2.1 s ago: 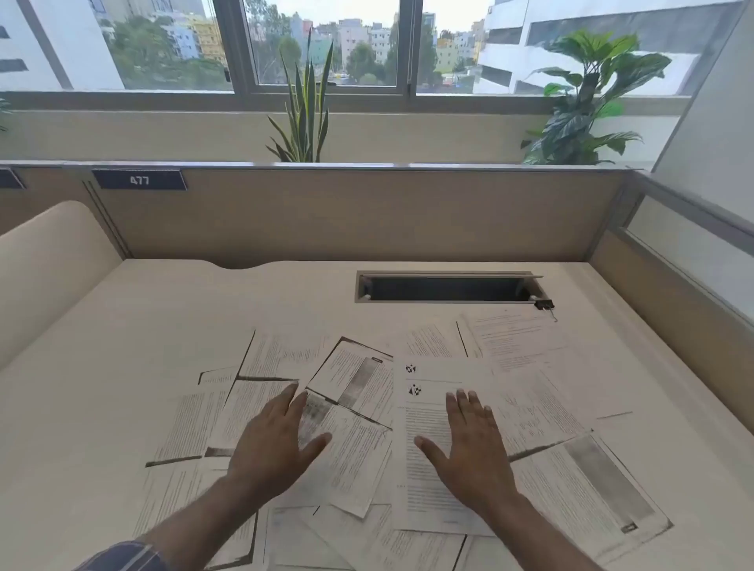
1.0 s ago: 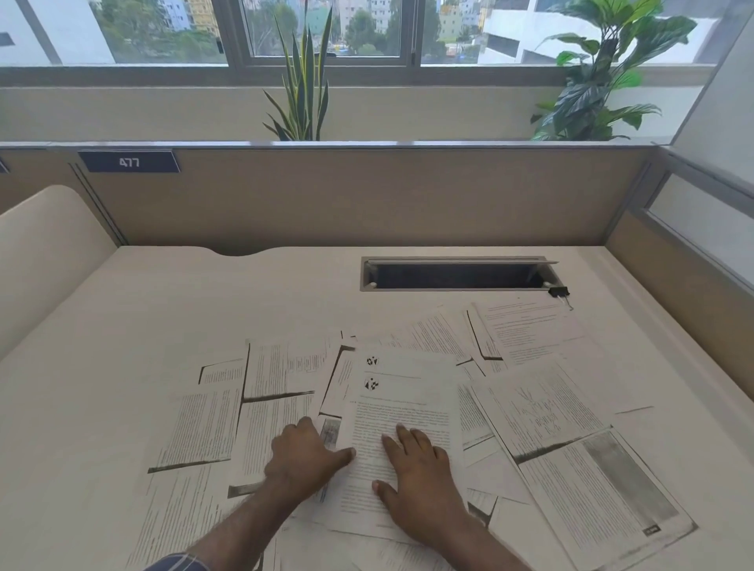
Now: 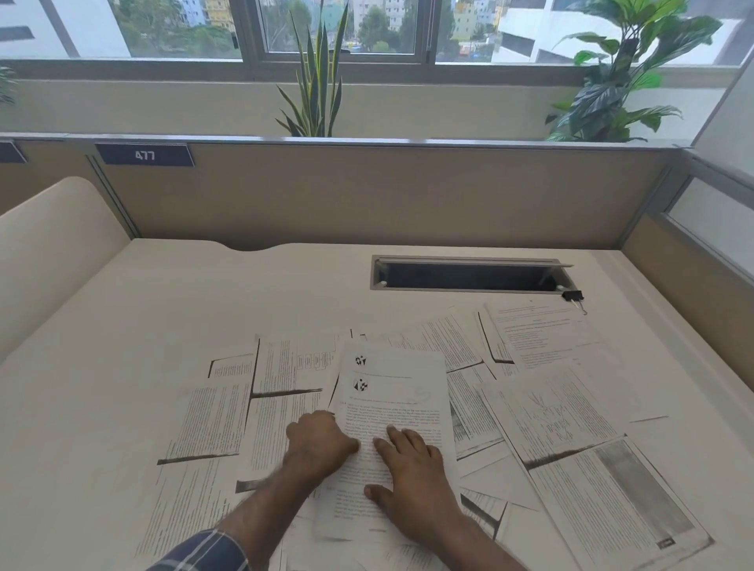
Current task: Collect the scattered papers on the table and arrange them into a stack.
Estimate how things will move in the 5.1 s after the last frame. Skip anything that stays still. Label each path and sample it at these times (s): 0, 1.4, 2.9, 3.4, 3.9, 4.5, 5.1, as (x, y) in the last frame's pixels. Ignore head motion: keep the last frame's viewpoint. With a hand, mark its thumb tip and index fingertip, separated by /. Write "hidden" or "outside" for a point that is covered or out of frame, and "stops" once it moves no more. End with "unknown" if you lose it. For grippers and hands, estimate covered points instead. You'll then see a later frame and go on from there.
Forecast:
paper stack starting with logo-headed sheet: (386, 438) (400, 405) (373, 394) (370, 408) (370, 407) (415, 401) (415, 406)
two-page text photocopies with black edges: (198, 457) (198, 457) (198, 457) (198, 457) (198, 457) (225, 468) (252, 450)
left hand: (359, 444)/(339, 430) (304, 425)/(257, 412) (332, 404)/(327, 378) (333, 417)/(334, 385) (342, 436)/(344, 411) (211, 464)/(152, 464) (229, 436)/(205, 434)
right hand: (366, 480)/(375, 427) (435, 415)/(435, 395) (424, 413)/(422, 385) (430, 419)/(434, 381) (405, 435)/(404, 411) (448, 412)/(445, 395) (447, 420)/(445, 398)

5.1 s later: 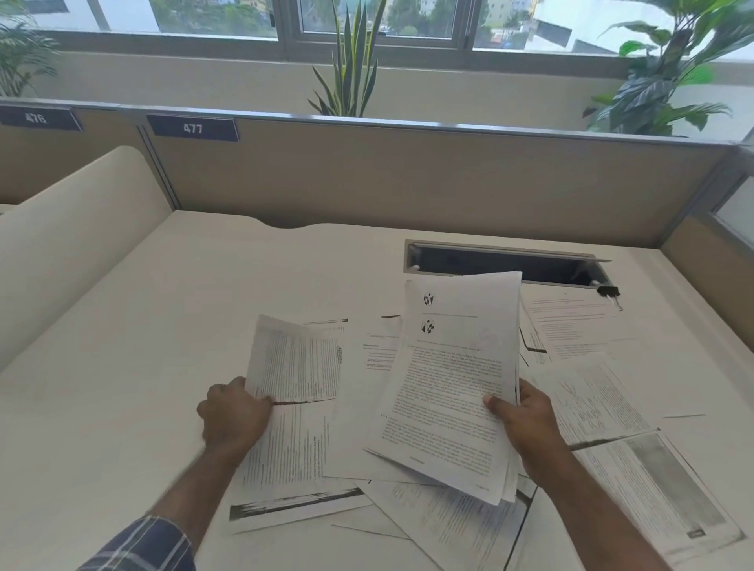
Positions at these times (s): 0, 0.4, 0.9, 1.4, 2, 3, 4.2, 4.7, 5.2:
paper stack starting with logo-headed sheet: (454, 383) (446, 396) (448, 400) (454, 399) (490, 370) (450, 366) (483, 373) (478, 382) (471, 381)
two-page text photocopies with black edges: (295, 412) (300, 411) (307, 410) (311, 303) (382, 324) (451, 371) (488, 367) (483, 374) (476, 376)
mostly blank sheets with short text: (359, 398) (359, 398) (359, 398) (359, 398) (359, 398) (359, 398) (374, 408) (364, 398) (333, 304)
left hand: (272, 399)/(249, 395) (292, 411)/(259, 399) (297, 402)/(281, 396) (267, 286)/(266, 274) (329, 290)/(322, 284) (409, 345)/(405, 323) (359, 404)/(294, 384) (321, 394)/(312, 386) (267, 315)/(277, 306)
right hand: (485, 397)/(484, 377) (475, 406)/(476, 386) (481, 414)/(480, 394) (488, 412)/(485, 388) (485, 384)/(484, 363) (496, 377)/(499, 350) (522, 381)/(518, 366) (519, 389)/(513, 375) (513, 390)/(509, 374)

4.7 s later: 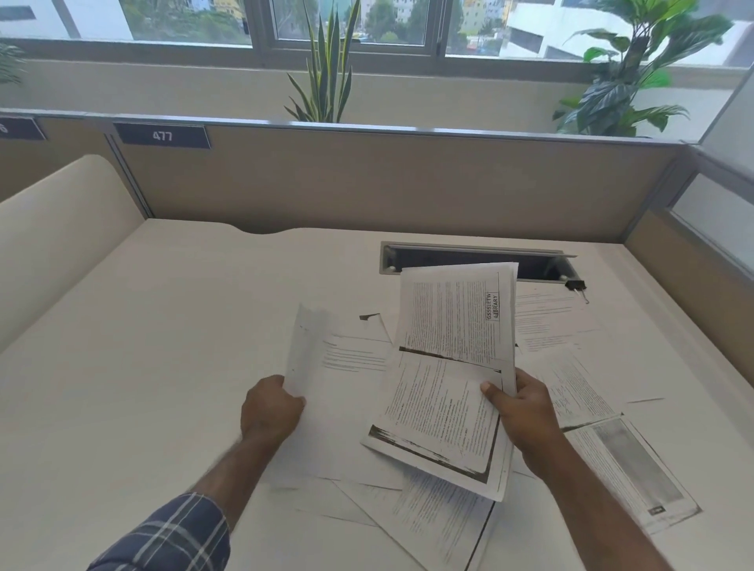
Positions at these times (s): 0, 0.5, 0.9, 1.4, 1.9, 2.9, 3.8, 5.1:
paper stack starting with logo-headed sheet: (448, 377) (442, 376) (443, 373) (423, 364) (418, 355) (416, 370) (353, 425) (333, 412)
two-page text photocopies with black edges: (448, 367) (442, 369) (449, 365) (492, 348) hidden hidden hidden hidden
mostly blank sheets with short text: (339, 398) (302, 305) (336, 294) (399, 336) (414, 363) (416, 370) (353, 425) hidden
photocopy with grey band: (589, 421) (589, 421) (589, 421) (589, 421) (589, 421) (589, 421) (549, 399) (330, 390)
photocopy with dark table: hidden hidden hidden hidden hidden hidden (440, 349) (460, 353)
left hand: (296, 397)/(288, 389) (236, 319)/(245, 310) (272, 312)/(277, 301) (361, 371)/(351, 337) (367, 349)/(371, 320) (367, 368)/(369, 383) (316, 409)/(315, 404) (288, 412)/(293, 395)
right hand: (486, 381)/(481, 367) (481, 382)/(478, 367) (473, 378)/(468, 360) (484, 352)/(466, 342) (471, 367)/(470, 339) (489, 374)/(477, 369) (498, 368)/(495, 371) (414, 389)/(444, 359)

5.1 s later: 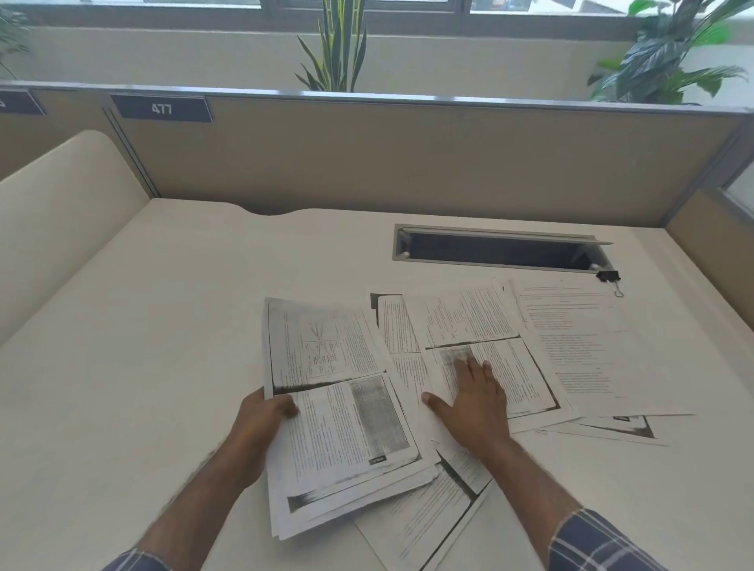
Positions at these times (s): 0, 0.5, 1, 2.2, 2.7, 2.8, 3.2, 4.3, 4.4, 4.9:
paper stack starting with logo-headed sheet: (339, 412) (349, 420) (363, 424) (399, 363) (419, 379) (418, 373) (422, 375) (487, 351) (481, 357) (464, 381)
photocopy with grey band: (336, 394) (344, 404) (312, 401) hidden hidden hidden hidden hidden hidden hidden
photocopy with dark table: (477, 351) (475, 361) (385, 384) (399, 356) (418, 376) (417, 370) (421, 373) (486, 349) (481, 355) (464, 380)
black-bordered printed sheets: (424, 512) (424, 512) (424, 512) (424, 512) (424, 512) (424, 512) (424, 512) (374, 472) (356, 465) (326, 441)
left hand: (292, 412)/(298, 393) (301, 417)/(309, 397) (323, 420)/(333, 397) (355, 345)/(360, 323) (376, 366)/(379, 340) (380, 364)/(380, 346) (382, 383)/(384, 372) (337, 425)/(306, 402) (326, 418)/(303, 392) (284, 379)/(277, 410)
right hand: (426, 390)/(460, 357) (450, 387)/(456, 369) (360, 421)/(363, 394) (456, 362)/(449, 344) (463, 371)/(469, 346) (459, 375)/(465, 360) (454, 394)/(452, 377) (514, 388)/(513, 371) (511, 390)/(510, 372) (504, 405)/(501, 380)

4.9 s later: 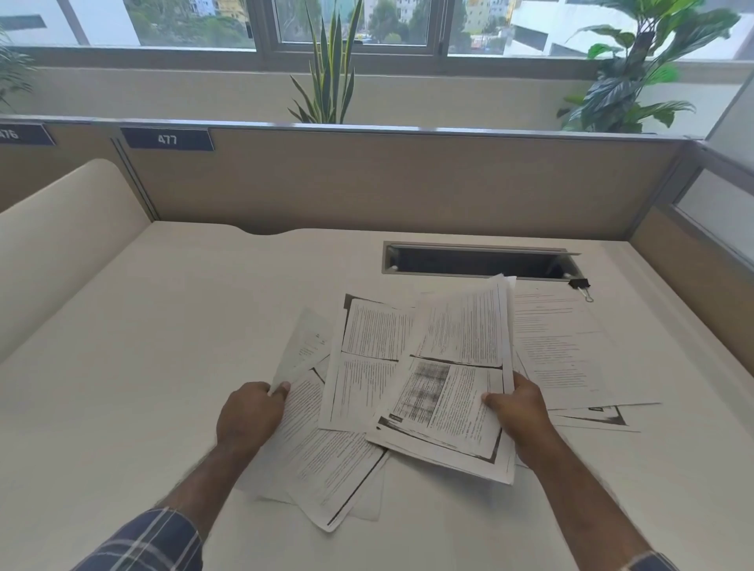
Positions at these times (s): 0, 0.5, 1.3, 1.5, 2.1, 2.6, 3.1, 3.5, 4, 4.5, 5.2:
paper stack starting with logo-headed sheet: (450, 377) (451, 391) (455, 353) (448, 338) (413, 360) (386, 311) (402, 356) (393, 357) (388, 359) (362, 423) (365, 414)
photocopy with dark table: (450, 377) (451, 391) (455, 353) (448, 338) (413, 353) (389, 319) (402, 356) (393, 357) (388, 359) (362, 416) (365, 409)
black-bordered printed sheets: (324, 430) (338, 433) (335, 408) (332, 366) (361, 473) hidden hidden hidden hidden hidden hidden
white sheet with paragraphs: hidden hidden (325, 484) (325, 484) (325, 484) (325, 484) (325, 484) (325, 484) (325, 484) (332, 545) (343, 531)
left hand: (283, 380)/(276, 410) (346, 392)/(300, 378) (305, 370)/(318, 363) (301, 367)/(311, 333) (339, 369)/(353, 355) (349, 339)/(347, 297) (357, 354)/(356, 323) (359, 364)/(360, 343) (350, 381)/(357, 379) (321, 408)/(307, 403) (319, 414)/(313, 396)
right hand: (486, 396)/(484, 374) (488, 411)/(480, 387) (483, 380)/(483, 361) (474, 367)/(475, 345) (449, 378)/(449, 348) (448, 345)/(446, 325) (435, 361)/(442, 333) (426, 365)/(427, 347) (418, 388)/(416, 371) (394, 422)/(392, 400) (402, 413)/(398, 398)

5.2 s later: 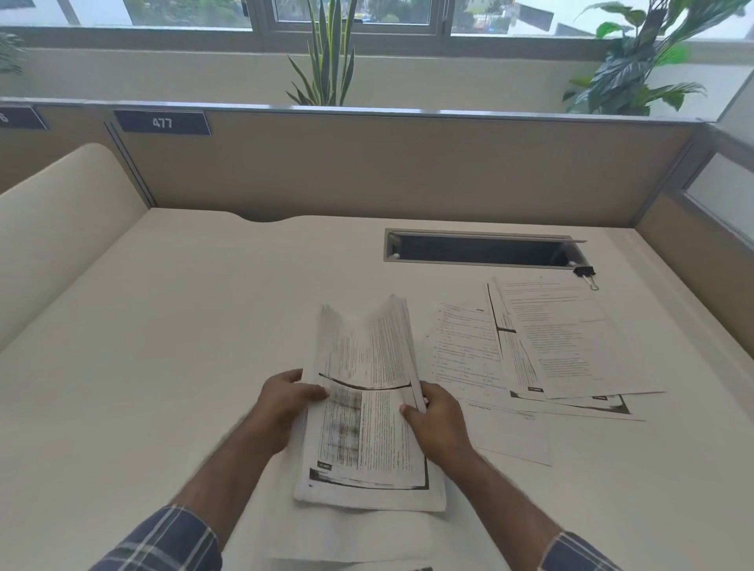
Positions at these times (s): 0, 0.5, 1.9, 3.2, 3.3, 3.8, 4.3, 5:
paper stack starting with logo-headed sheet: (368, 403) (385, 346) (406, 356) (367, 402) (371, 402) (361, 371) (381, 293) (434, 309)
photocopy with dark table: (368, 398) (385, 346) (406, 356) (367, 394) (371, 394) (361, 364) (381, 293) (434, 312)
sheets with pinkish text: (569, 337) (569, 337) (569, 337) (484, 356) (485, 358) (502, 359) (531, 405) (531, 405)
handwritten sheet: (471, 365) hidden hidden (411, 503) (412, 502) (373, 483) hidden hidden
left hand: (321, 403)/(315, 385) (320, 364)/(337, 336) (368, 364)/(378, 358) (331, 393)/(321, 394) (332, 393)/(324, 393) (337, 362)/(329, 352) (343, 311)/(331, 256) (399, 323)/(396, 292)
right hand: (405, 402)/(401, 387) (421, 357)/(426, 330) (441, 374)/(435, 360) (439, 401)/(434, 400) (433, 404)/(433, 404) (440, 399)/(453, 388) (438, 355)/(443, 343) (483, 310)/(487, 292)

